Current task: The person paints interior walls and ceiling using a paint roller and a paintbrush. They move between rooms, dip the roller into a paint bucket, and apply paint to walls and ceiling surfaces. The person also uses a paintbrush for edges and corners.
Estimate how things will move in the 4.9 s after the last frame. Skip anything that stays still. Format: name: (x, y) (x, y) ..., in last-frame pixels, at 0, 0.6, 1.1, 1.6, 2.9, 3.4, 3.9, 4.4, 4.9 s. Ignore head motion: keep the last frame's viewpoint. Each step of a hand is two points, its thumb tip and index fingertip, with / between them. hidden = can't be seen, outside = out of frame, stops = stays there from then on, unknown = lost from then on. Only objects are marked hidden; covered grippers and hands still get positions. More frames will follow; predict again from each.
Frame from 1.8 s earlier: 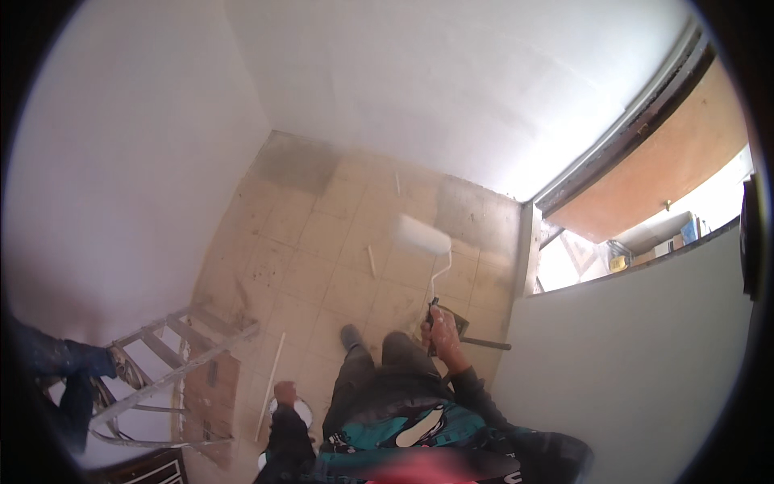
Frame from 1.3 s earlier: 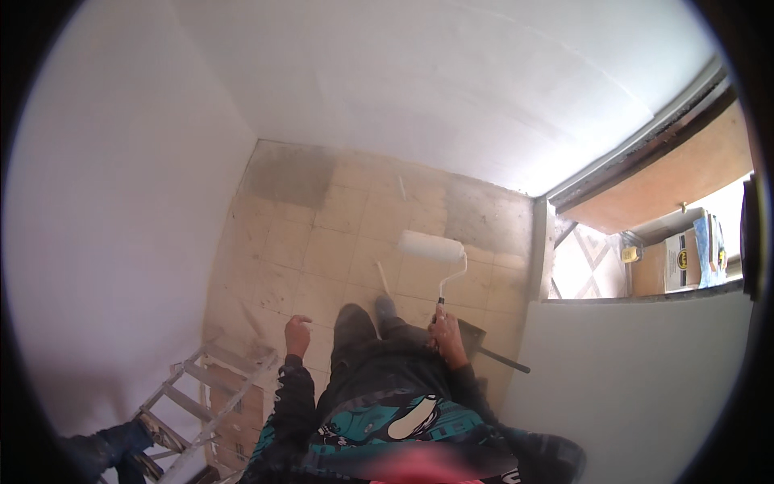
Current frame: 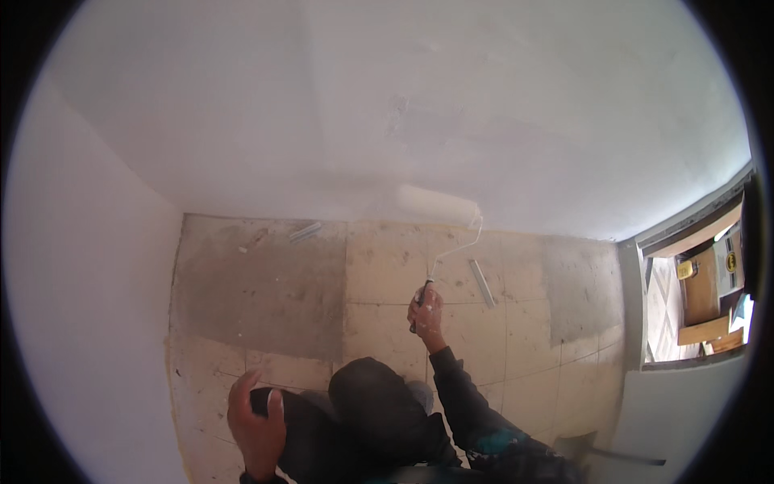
white paint roller: (443, 218) (452, 125) (443, 117) (392, 219) (422, 183) (481, 154) (435, 235) (536, 138) (467, 220)
left hand: (273, 396)/(257, 380) (247, 415)/(238, 403) (257, 407)/(245, 394) (255, 414)/(246, 403) (260, 406)/(252, 395) (266, 398)/(259, 389) (277, 406)/(269, 394) (315, 368)/(303, 354) (305, 379)/(292, 365)
right hand: (428, 286)/(418, 297) (413, 225)/(424, 212) (419, 220)/(425, 212) (393, 271)/(389, 289) (422, 250)/(419, 270) (467, 241)/(466, 243) (439, 270)/(435, 289) (518, 228)/(509, 245) (470, 273)/(465, 284)

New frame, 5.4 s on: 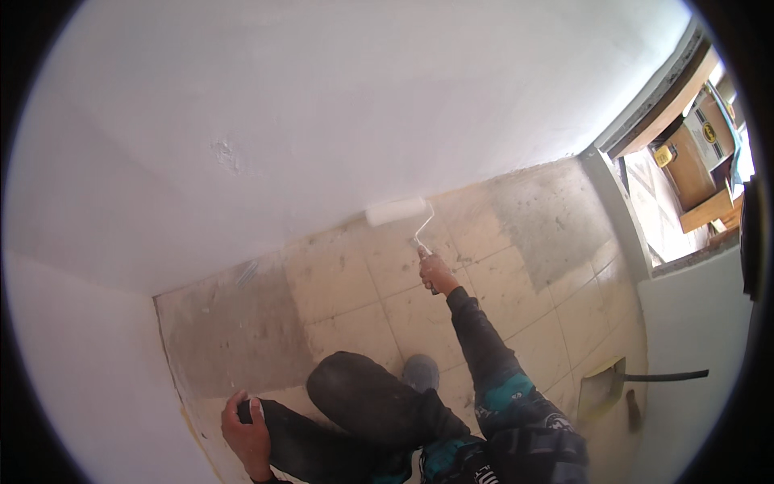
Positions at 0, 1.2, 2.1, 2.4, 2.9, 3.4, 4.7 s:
white paint roller: (402, 218) (420, 216) (454, 179) (443, 203) (529, 65) (466, 191) (491, 174)
left hand: (254, 404)/(242, 397) (258, 388)/(248, 383) (262, 381)/(251, 375) (268, 377)/(255, 370) (273, 366)/(260, 361) (266, 374)/(252, 370) (306, 352)/(290, 342)
right hand: (419, 254)/(417, 263) (443, 255)/(438, 259) (477, 222)/(482, 242) (466, 234)/(467, 244) (564, 137)/(557, 171) (494, 220)/(496, 237) (521, 212)/(523, 220)

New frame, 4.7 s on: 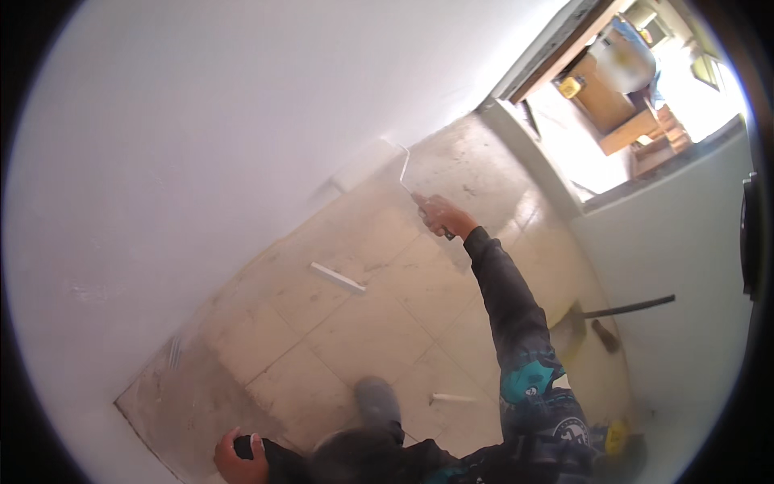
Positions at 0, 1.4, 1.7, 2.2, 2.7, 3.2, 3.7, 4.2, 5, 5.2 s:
white paint roller: (373, 169) hidden hidden hidden hidden hidden hidden outside outside outside
left hand: (249, 438)/(232, 430) (597, 402)/(587, 389) (598, 454)/(586, 442) (606, 463)/(598, 466) (625, 444)/(624, 437) (652, 435)/(651, 429) (637, 442)/(634, 444) (631, 467)/(626, 465) outside outside

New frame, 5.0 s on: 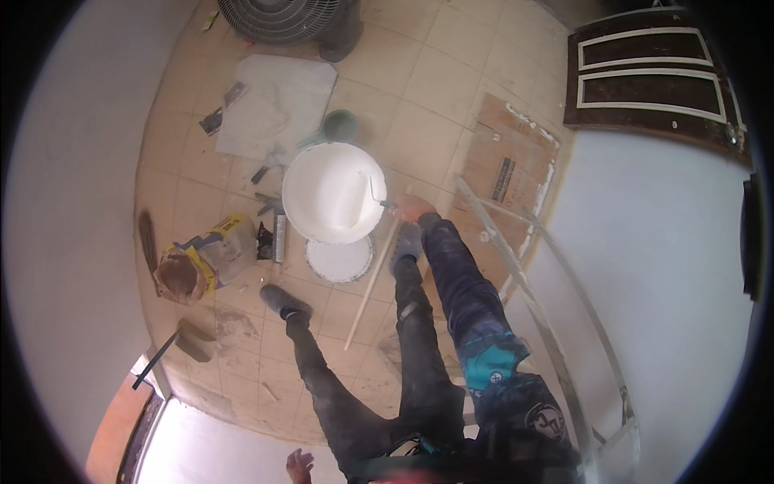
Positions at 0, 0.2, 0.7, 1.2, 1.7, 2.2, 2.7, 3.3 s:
white paint roller: (354, 200) (355, 197) (341, 219) (341, 219) hidden hidden hidden hidden
left hand: (296, 452)/(301, 450) (305, 448)/(309, 446) (336, 456)/(341, 454) (274, 468)/(279, 466) outside (270, 465)/(274, 466) (207, 470)/(210, 469) (145, 436)/(146, 435)
right hand: (392, 211)/(401, 211) (391, 209)/(400, 204) (414, 232)/(414, 219) (236, 375)/(239, 372) (186, 385)/(183, 379) (157, 428)/(158, 425) (166, 426)/(164, 421) (116, 420)/(119, 417)

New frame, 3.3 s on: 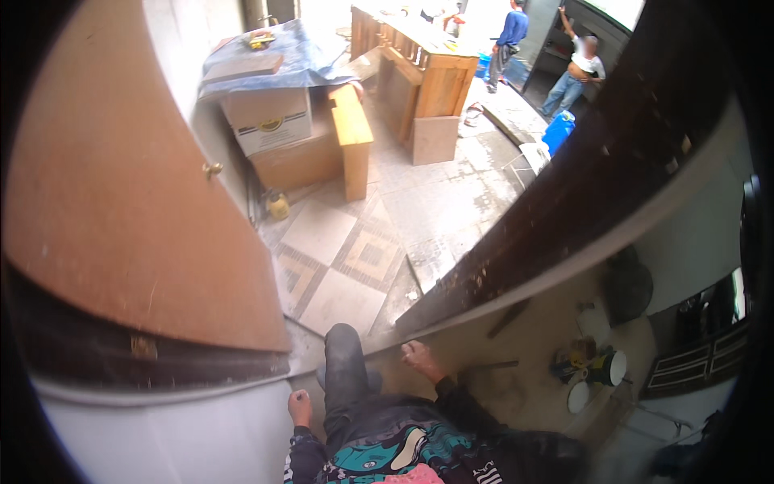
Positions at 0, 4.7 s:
left hand: (301, 390)/(300, 389) outside
right hand: (405, 347)/(407, 351) outside

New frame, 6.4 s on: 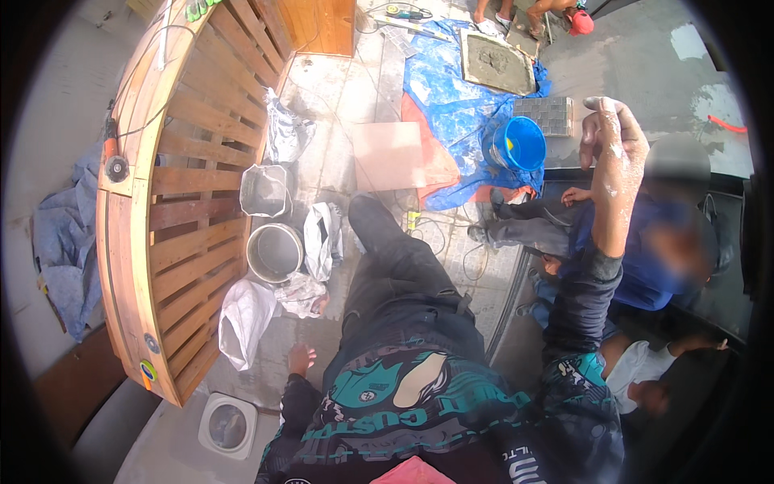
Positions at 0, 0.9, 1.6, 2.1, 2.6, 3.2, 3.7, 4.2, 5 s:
left hand: (303, 344)/(307, 341) (277, 16)/(281, 17) outside outside outside outside outside outside outside
right hand: (604, 101)/(588, 104) (427, 157)/(426, 161) (404, 81)/(403, 84) (475, 36)/(470, 42) (479, 25)/(475, 31) (501, 44)/(496, 47) (502, 37)/(497, 40) outside outside

